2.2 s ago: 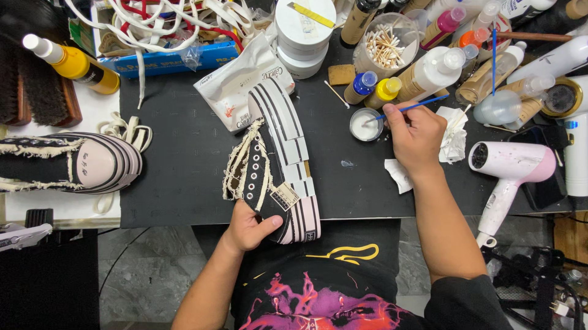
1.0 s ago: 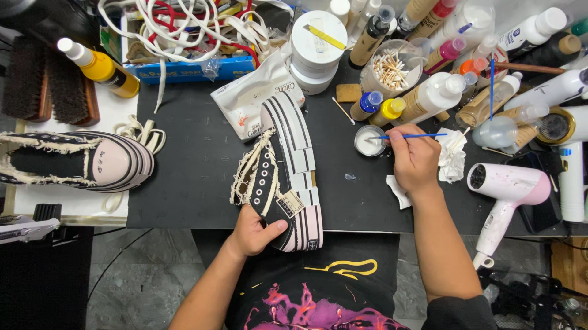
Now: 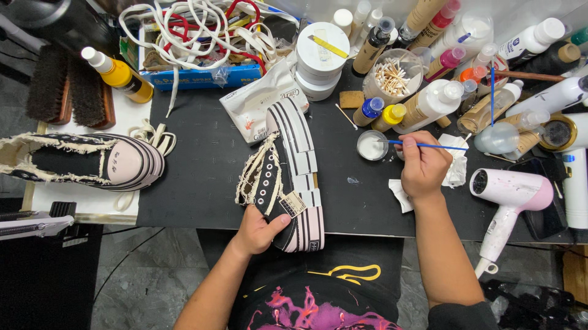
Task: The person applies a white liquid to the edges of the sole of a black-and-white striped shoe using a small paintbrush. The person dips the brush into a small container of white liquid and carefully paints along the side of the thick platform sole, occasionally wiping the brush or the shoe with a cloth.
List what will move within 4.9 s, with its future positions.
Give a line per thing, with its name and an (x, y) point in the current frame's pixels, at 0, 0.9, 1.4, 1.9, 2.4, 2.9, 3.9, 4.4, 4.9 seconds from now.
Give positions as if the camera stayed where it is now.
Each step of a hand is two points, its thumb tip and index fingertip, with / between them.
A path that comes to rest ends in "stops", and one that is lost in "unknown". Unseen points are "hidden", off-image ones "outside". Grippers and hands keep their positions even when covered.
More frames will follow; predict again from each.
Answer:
blue-handled flat paintbrush: (423, 145) (426, 142) (439, 151) (403, 224) (397, 232) (394, 226) (390, 228) stops
left hand: (285, 217)/(292, 198) (293, 216)/(295, 195) (294, 218)/(297, 198) (294, 219)/(296, 199) (292, 227)/(291, 202) stops
right hand: (408, 136)/(402, 138) (413, 135)/(410, 139) (430, 144)/(427, 147) (400, 220)/(393, 220) (393, 227)/(387, 225) (388, 223)/(383, 221) (382, 227)/(377, 225) stops

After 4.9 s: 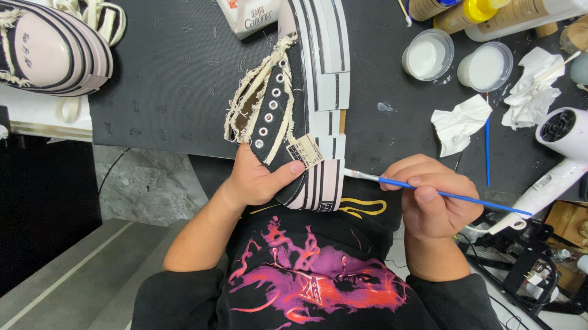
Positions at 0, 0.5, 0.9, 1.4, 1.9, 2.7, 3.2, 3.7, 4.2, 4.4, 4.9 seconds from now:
blue-handled flat paintbrush: (436, 192) (437, 197) (437, 214) (438, 227) (436, 239) (435, 244) (437, 219) (435, 204) (437, 224) (439, 247) (433, 264)
right hand: (422, 188)/(412, 179) (420, 193)/(412, 184) (419, 207)/(411, 199) (419, 218)/(410, 209) (412, 230)/(407, 220) (410, 229)/(406, 219) (415, 199)/(407, 194) (415, 195)/(411, 187) (407, 209)/(403, 203) (406, 231)/(404, 223) (397, 246)/(397, 238)

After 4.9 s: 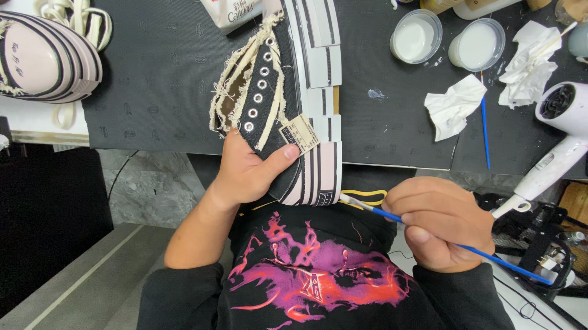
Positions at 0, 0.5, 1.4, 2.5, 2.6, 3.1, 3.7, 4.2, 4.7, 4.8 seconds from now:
black canvas sneaker with striped platform sole: (288, 85) (283, 87) (281, 131) (294, 133) stops
blue-handled flat paintbrush: (444, 239) (448, 244) (463, 235) (475, 286) (479, 269) (483, 287) (469, 304) (478, 220) (490, 229) (491, 218)
left hand: (293, 148)/(295, 118) (288, 145)/(290, 112) (258, 145)/(272, 119) (284, 147)/(300, 136) (285, 148)/(301, 136) (290, 151)/(305, 137) (290, 150)/(304, 139) (290, 153)/(306, 139) stops
right hand: (404, 224)/(404, 216) (414, 225)/(408, 217) (439, 227)/(428, 209) (436, 271)/(435, 256) (453, 250)/(443, 231) (449, 255)/(443, 239) (427, 286)/(426, 271) (449, 194)/(443, 186) (461, 204)/(453, 199) (457, 194)/(449, 188)

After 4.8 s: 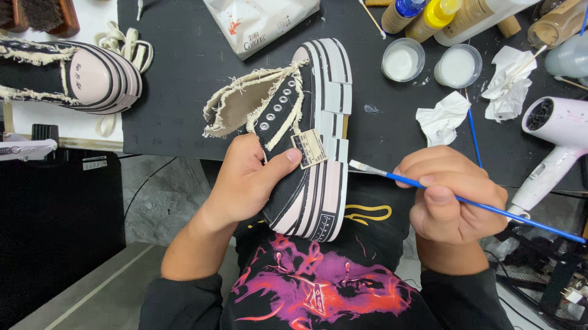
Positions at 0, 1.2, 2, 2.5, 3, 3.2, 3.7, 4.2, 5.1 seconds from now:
black canvas sneaker with striped platform sole: (299, 139) (301, 138) (288, 136) (285, 132) (280, 127) (279, 127) (274, 124) (270, 119) (268, 119)
blue-handled flat paintbrush: (467, 202) (457, 261) (453, 241) (454, 239) (446, 251) (444, 271) (433, 267) (414, 271) (448, 226)
left hand: (295, 155)/(310, 146) (297, 154)/(310, 145) (256, 134)/(280, 120) (266, 138)/(282, 123) (276, 147)/(291, 135) (275, 145)/(291, 133) (272, 145)/(287, 134) (268, 138)/(285, 123) (265, 139)/(280, 122)
right hand: (436, 181)/(430, 178) (433, 236)/(429, 230) (448, 246)/(445, 216) (430, 232)/(434, 211) (406, 240)/(406, 223) (405, 254)/(409, 236) (394, 238)/(401, 229) (394, 256)/(401, 245) (425, 216)/(415, 209)

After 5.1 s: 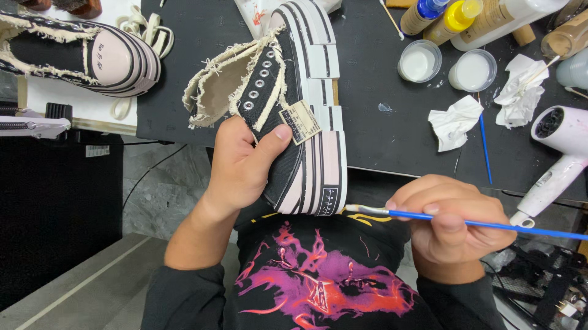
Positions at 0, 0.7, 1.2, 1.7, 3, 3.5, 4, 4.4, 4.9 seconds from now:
blue-handled flat paintbrush: (467, 223) (471, 204) (477, 194) (476, 217) (477, 238) (478, 236) (472, 224) (502, 233) (503, 225)
left hand: (285, 130)/(300, 115) (290, 147)/(304, 140) (297, 169)/(305, 149) (296, 178)/(302, 157) (294, 190)/(296, 162) (292, 192)/(289, 159) (289, 192)/(295, 163) (292, 189)/(298, 160) (292, 184)/(303, 163)
right hand: (444, 212)/(433, 206) (450, 192)/(438, 190) (471, 181)/(461, 176) (467, 191)/(459, 189) (447, 209)/(445, 208) (474, 223)/(471, 208) (475, 231)/(447, 206) (480, 222)/(461, 201) (481, 213)/(460, 197)

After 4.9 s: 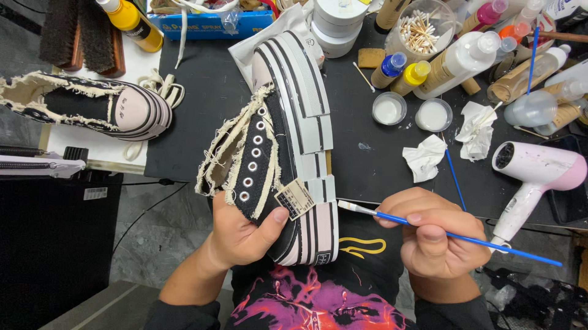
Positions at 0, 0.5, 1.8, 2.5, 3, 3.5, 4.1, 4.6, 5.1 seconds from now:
blue-handled flat paintbrush: (448, 234) (452, 229) (441, 259) (443, 281) (442, 292) (448, 233) (443, 222) (444, 222) (439, 229)
right hand: (430, 225)/(416, 214) (441, 227)/(428, 209) (412, 254)/(404, 236) (404, 268)/(398, 256) (408, 280)/(404, 262) (443, 233)/(425, 215) (422, 224)/(422, 208) (424, 223)/(417, 210) (414, 227)/(411, 212)

